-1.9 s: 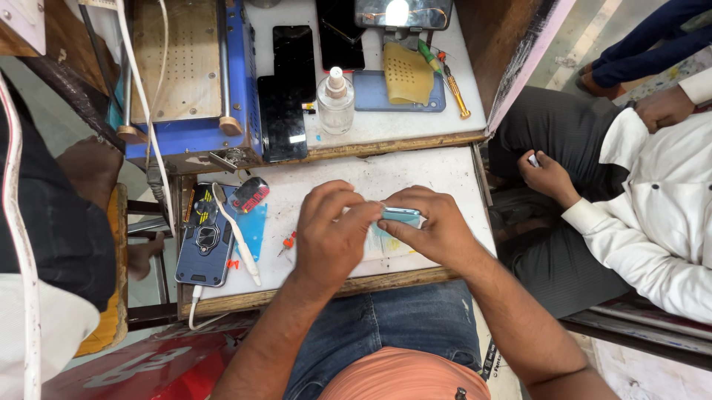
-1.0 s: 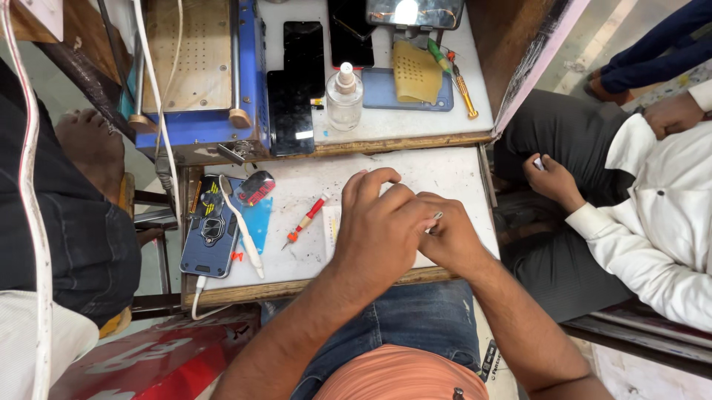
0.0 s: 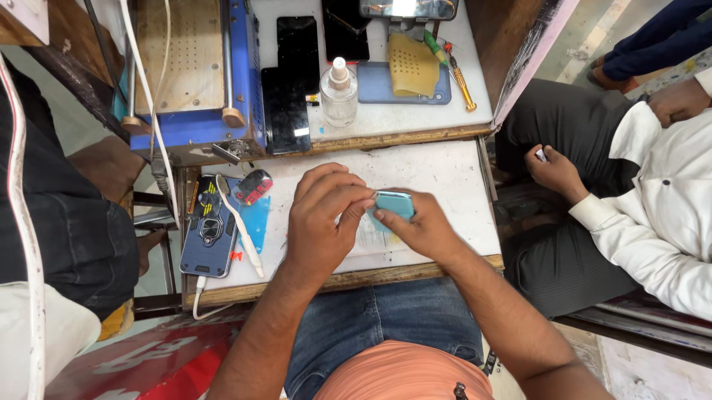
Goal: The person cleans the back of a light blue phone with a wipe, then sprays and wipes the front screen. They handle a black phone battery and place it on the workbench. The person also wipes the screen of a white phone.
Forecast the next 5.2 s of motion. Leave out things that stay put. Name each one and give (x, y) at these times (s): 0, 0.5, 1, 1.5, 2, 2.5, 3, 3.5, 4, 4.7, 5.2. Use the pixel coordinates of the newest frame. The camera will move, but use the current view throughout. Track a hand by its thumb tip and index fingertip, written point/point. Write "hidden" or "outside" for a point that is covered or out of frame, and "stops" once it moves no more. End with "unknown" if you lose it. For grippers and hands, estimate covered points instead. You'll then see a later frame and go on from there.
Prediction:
light blue phone: (394, 207) (401, 216) (402, 231) (406, 221) (406, 227) (412, 224) (412, 219) (410, 219) (413, 225) (414, 222) (413, 232)
small crumpled brownish wipe: (374, 200) (379, 194) (384, 188) (389, 185) (395, 181) (403, 183) (410, 186) (411, 193) (340, 153) (406, 179) hidden
left hand: (370, 202)/(364, 196) (400, 210)/(406, 203) (377, 189)/(381, 182) (419, 246)/(428, 235) (403, 207)/(399, 195) (413, 237)/(417, 220) (408, 212)/(411, 193) (407, 215)/(412, 197) (338, 163)/(337, 153) (394, 195)/(399, 184) (364, 161)/(370, 154)
right hand: (376, 216)/(373, 204) (396, 228)/(385, 207) (396, 244)/(386, 218) (436, 216)/(394, 214) (425, 250)/(390, 215) (459, 209)/(395, 207) (451, 184)/(389, 202) (448, 190)/(389, 202) (432, 225)/(386, 205) (440, 206)/(397, 215) (451, 213)/(393, 218)

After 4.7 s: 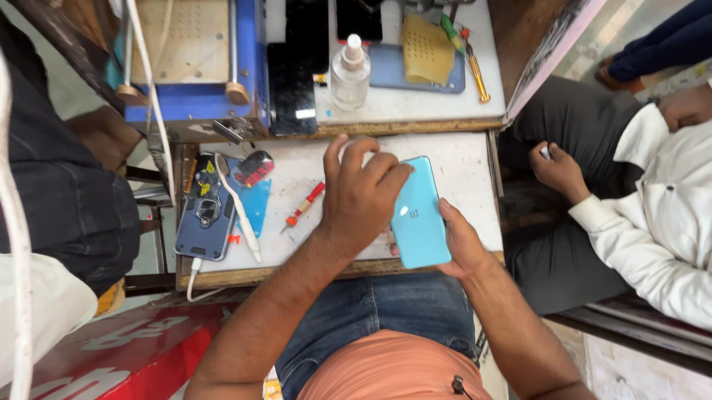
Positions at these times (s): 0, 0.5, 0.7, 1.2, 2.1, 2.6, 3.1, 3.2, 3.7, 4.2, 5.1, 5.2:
light blue phone: (416, 213) (415, 224) (422, 216) (434, 198) (420, 197) (418, 202) (418, 206) (417, 207) (418, 209) (412, 211) (402, 265) (406, 266)
small crumpled brownish wipe: (412, 169) hidden hidden hidden hidden hidden hidden hidden hidden (296, 156) stops
left hand: (399, 184)/(405, 174) (370, 147)/(378, 140) (417, 215)/(423, 201) (417, 235)/(429, 221) (441, 246)/(442, 234) (452, 267)/(450, 260) (453, 287)/(454, 280) (444, 278)/(446, 270) (447, 302)/(444, 298) (395, 237)/(393, 226) (384, 283)/(373, 274) (386, 285)/(377, 275)
right hand: (445, 198)/(399, 205) (455, 206)/(395, 208) (454, 193)/(401, 197) (454, 191)/(417, 176) (477, 177)/(407, 180) (478, 180)/(405, 183) (482, 181)/(402, 183) (479, 183)/(403, 188) (475, 183)/(401, 182) (428, 211)/(405, 183) (438, 261)/(439, 230) (430, 264)/(435, 232)

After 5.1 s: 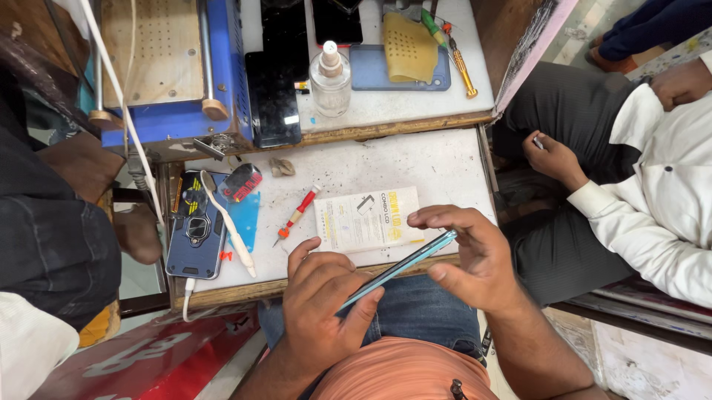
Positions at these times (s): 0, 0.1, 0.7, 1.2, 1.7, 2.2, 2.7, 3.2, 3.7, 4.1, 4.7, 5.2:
light blue phone: (397, 270) (401, 271) (407, 260) (399, 239) (393, 255) (394, 271) (398, 264) (371, 224) (356, 211) (359, 207) (366, 219) (372, 218)
left hand: (379, 290)/(367, 282) (382, 292)/(372, 282) (385, 287)/(374, 275) (392, 297)/(376, 254) (375, 258)/(398, 244) (379, 272)/(404, 257) (378, 264)/(404, 250) (359, 242)/(375, 220) (376, 239)/(347, 213) (379, 238)/(356, 212) (357, 227)/(360, 199) (359, 215)/(353, 187)
right hand: (434, 264)/(432, 232) (425, 268)/(428, 233) (463, 227)/(432, 217) (412, 247)/(407, 240) (417, 253)/(407, 240) (419, 275)/(410, 254) (403, 297)/(394, 271) (393, 299)/(394, 249) (412, 260)/(406, 246) (429, 237)/(430, 224) (407, 247)/(425, 192) (400, 248)/(398, 186)

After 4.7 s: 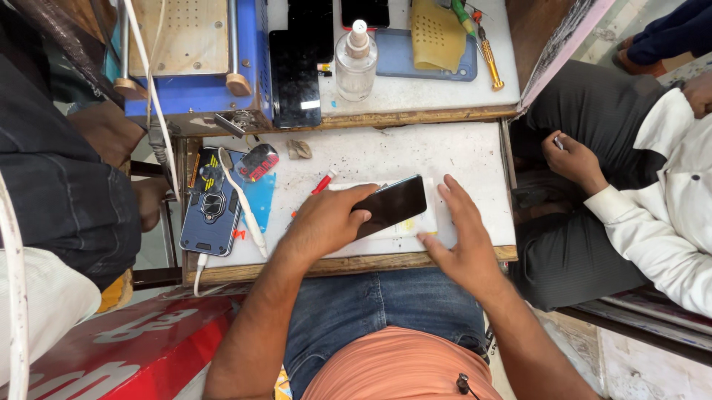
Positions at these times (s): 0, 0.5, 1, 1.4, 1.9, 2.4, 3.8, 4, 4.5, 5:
clear spray bottle: (356, 62) (356, 62) (349, 95) (365, 328) (338, 253) (346, 258) (353, 37) stops
left hand: (370, 216)/(375, 188) (372, 204)/(369, 175) (368, 109)/(345, 52) (371, 317)/(350, 264) (352, 251)/(342, 212) (359, 253)/(348, 220) outside outside outside (417, 163)/(423, 140)
right hand: (418, 239)/(441, 185) (411, 240)/(414, 177) (407, 221)/(419, 163) (403, 230)/(409, 173) (450, 191)/(463, 147) (491, 182)/(482, 147) (399, 225)/(408, 172) (405, 215)/(414, 169) (419, 205)/(425, 169) (437, 200)/(433, 174)

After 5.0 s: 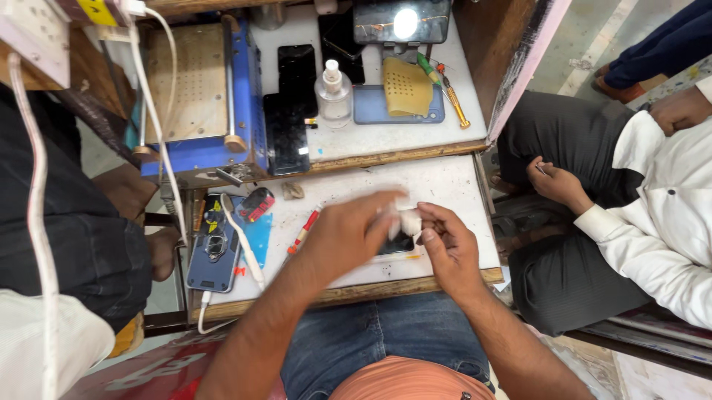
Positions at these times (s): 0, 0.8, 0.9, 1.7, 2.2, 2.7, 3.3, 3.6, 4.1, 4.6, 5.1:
light blue phone: (389, 242) (389, 242) (389, 242) (389, 242) (389, 242) (389, 242) (389, 242) (389, 242) (389, 242) (389, 242) (364, 241)
patterned beige rag: hidden hidden hidden (188, 103) (288, 284) (369, 326) (367, 308) (373, 305) (367, 328) (323, 321) (366, 279)
flat white LCD box: (395, 251) (395, 251) (395, 251) (395, 251) (395, 251) (395, 251) (395, 251) (395, 251) (395, 251) (395, 251) (366, 243)
left hand: (396, 199)/(401, 179) outside outside (222, 175)/(196, 142) (250, 308)/(257, 283) (353, 313)/(355, 266) (337, 297)/(351, 293) (348, 298)/(351, 289) (356, 317)/(356, 319) (332, 297)/(328, 292) (357, 262)/(357, 235)
right hand: (425, 231)/(420, 207) (433, 243)/(426, 227) (433, 244)/(425, 229) (427, 242)/(419, 229) (337, 293)/(317, 267) (376, 303)/(377, 325) (377, 284)/(370, 272) (384, 273)/(373, 264) (383, 292)/(376, 291) (398, 274)/(393, 230) (399, 274)/(403, 218)

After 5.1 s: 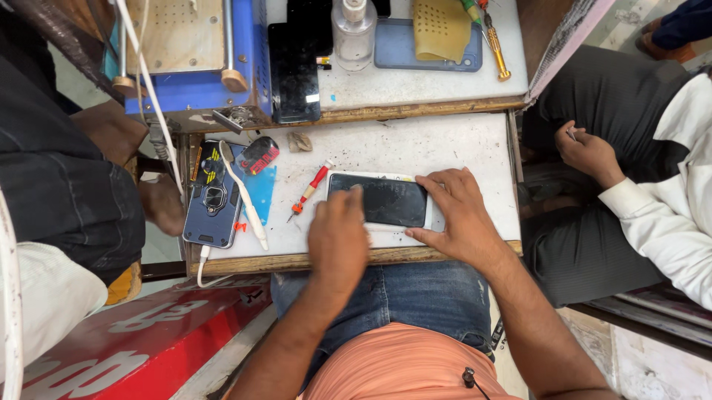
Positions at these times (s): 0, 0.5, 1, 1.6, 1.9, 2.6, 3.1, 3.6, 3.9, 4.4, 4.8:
patterned beige rag: (375, 240) (415, 204) (399, 196) (347, 250) (347, 231) (343, 233) (330, 198) (350, 199) (363, 204) (358, 211) (374, 204)
left hand: (366, 221)/(368, 193) (400, 223)/(398, 191) (393, 220)/(395, 188) (340, 233)/(330, 199) (341, 217)/(331, 184) (348, 209)/(350, 197) (346, 211)/(347, 203) (359, 220)/(365, 198) (407, 217)/(415, 203) (408, 227)/(414, 219) (397, 201)/(399, 194)

